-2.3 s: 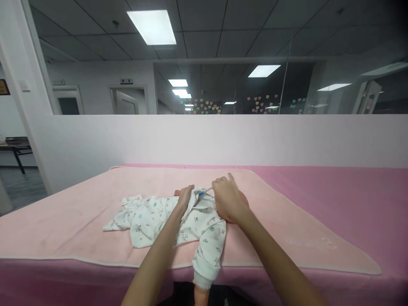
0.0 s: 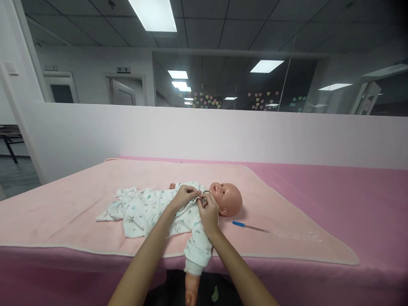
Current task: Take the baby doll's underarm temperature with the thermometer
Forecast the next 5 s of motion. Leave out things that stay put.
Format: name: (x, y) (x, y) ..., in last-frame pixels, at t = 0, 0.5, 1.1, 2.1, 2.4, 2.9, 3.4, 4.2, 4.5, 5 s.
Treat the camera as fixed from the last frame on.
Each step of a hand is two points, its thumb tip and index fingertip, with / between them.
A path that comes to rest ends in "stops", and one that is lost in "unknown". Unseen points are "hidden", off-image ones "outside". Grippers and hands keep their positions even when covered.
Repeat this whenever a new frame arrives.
left hand: (202, 193)/(198, 199) (200, 192)/(197, 199) (198, 198)/(200, 197) stops

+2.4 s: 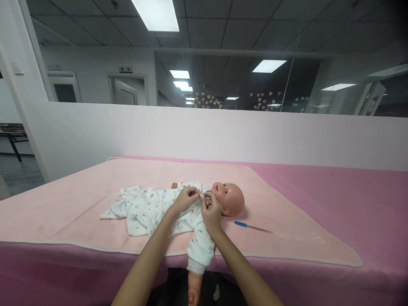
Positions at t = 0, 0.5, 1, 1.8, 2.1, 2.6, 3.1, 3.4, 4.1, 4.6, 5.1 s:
white patterned baby onesie: (168, 212) (168, 212) (168, 212) (168, 212) (167, 212) (168, 213) (167, 211) (164, 213) (160, 216) stops
left hand: (198, 195)/(202, 197) (199, 195)/(203, 196) (200, 197)/(205, 197) (200, 200)/(205, 198) (200, 199)/(205, 198) (200, 198)/(203, 197) (199, 197)/(202, 194) (183, 201)/(188, 195) (185, 202)/(189, 199) stops
right hand: (204, 198)/(203, 196) (203, 198)/(202, 195) (205, 199)/(203, 199) (205, 200)/(202, 198) (205, 199)/(202, 198) (207, 199)/(201, 197) (203, 199)/(199, 196) (196, 202)/(189, 200) (191, 204)/(186, 200) (194, 200)/(188, 199) (194, 200)/(187, 198)

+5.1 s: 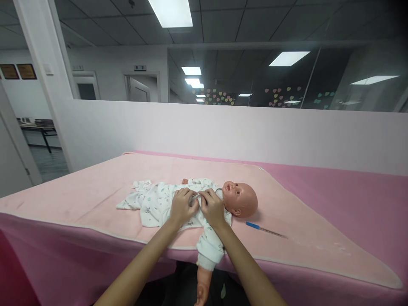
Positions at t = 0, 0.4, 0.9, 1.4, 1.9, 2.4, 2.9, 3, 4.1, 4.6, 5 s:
white patterned baby onesie: (171, 209) (171, 210) (171, 209) (171, 209) (172, 208) (172, 207) (172, 205) (172, 206) (172, 205) (183, 209) (177, 212)
left hand: (196, 199)/(198, 198) (197, 199)/(197, 199) (195, 201)/(197, 200) (194, 200)/(196, 197) (196, 198)/(198, 199) (197, 198)/(199, 199) (197, 201)/(198, 199) (197, 201)/(198, 199) (199, 201)/(200, 200) (177, 201)/(180, 196) (173, 200)/(180, 197)
right hand: (204, 196)/(198, 194) (204, 198)/(199, 196) (202, 198)/(199, 199) (202, 197)/(198, 198) (202, 196)/(198, 197) (203, 196)/(199, 197) (203, 195)/(199, 197) (203, 195)/(199, 197) (203, 195)/(199, 196) (203, 197)/(197, 197) (180, 204)/(180, 200)

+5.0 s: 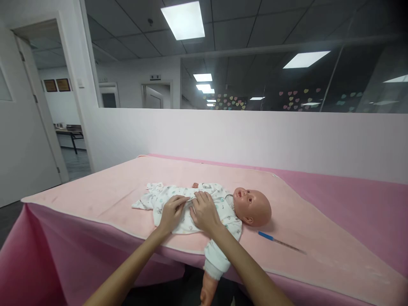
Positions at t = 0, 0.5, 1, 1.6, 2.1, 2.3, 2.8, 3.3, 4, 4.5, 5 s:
thermometer with blue end: (280, 242) (280, 242) (280, 242) (280, 242) (280, 242) (280, 242) (280, 242) (285, 227) (265, 241) (258, 210) hidden
left hand: (184, 202)/(190, 199) (189, 208)/(194, 202) (190, 207)/(195, 203) (190, 208)/(191, 210) (186, 200)/(182, 208) (186, 199)/(180, 209) (184, 200)/(183, 199) stops
right hand: (191, 207)/(191, 203) (195, 205)/(195, 207) (196, 205)/(195, 206) (198, 204)/(197, 207) (202, 202)/(200, 204) (202, 202)/(200, 204) (279, 233)/(277, 224) (290, 225)/(291, 228) (261, 227)/(263, 240) (260, 196)/(260, 217) (267, 201)/(263, 226)

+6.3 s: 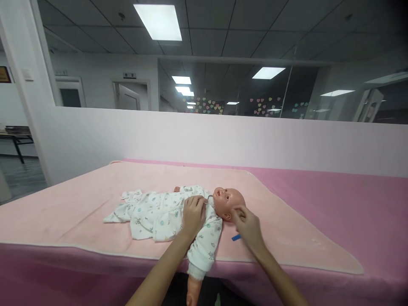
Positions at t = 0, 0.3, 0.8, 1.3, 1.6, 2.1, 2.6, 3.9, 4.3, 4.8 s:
left hand: (205, 204)/(209, 203) (201, 203)/(203, 201) (202, 202)/(204, 201) (201, 203)/(204, 201) (195, 205)/(197, 197) (190, 205)/(192, 205) (192, 206)/(193, 204) (193, 206)/(194, 204) (192, 203)/(192, 201) (176, 209)/(179, 209)
right hand: (233, 210)/(231, 212) (204, 205)/(196, 198) (208, 203)/(202, 197) (209, 200)/(204, 199) (211, 199)/(207, 198) (210, 200)/(207, 197) (201, 203)/(200, 204) stops

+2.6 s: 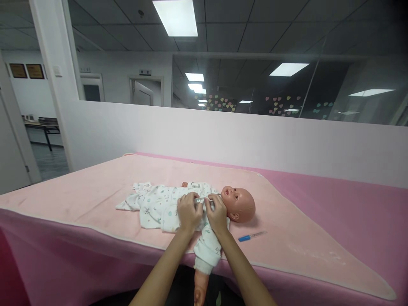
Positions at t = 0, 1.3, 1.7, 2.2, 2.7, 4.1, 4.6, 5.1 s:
thermometer with blue end: (252, 235) (252, 235) (252, 235) (252, 235) (252, 235) (254, 236) (226, 197) hidden
white patterned baby onesie: (175, 211) (175, 211) (174, 211) (187, 212) (187, 212) (182, 212) stops
left hand: (198, 202)/(199, 200) (200, 202)/(201, 200) (198, 199)/(199, 197) (182, 203)/(185, 203) (180, 203)/(183, 205) (209, 204)/(210, 200) (198, 180)/(200, 179) (203, 184)/(203, 181)
right hand: (208, 199)/(206, 201) (209, 199)/(207, 201) (210, 200)/(207, 203) (211, 200)/(209, 203) (210, 200)/(209, 202) (267, 236)/(259, 232) (244, 203)/(236, 200) (208, 183)/(207, 181)

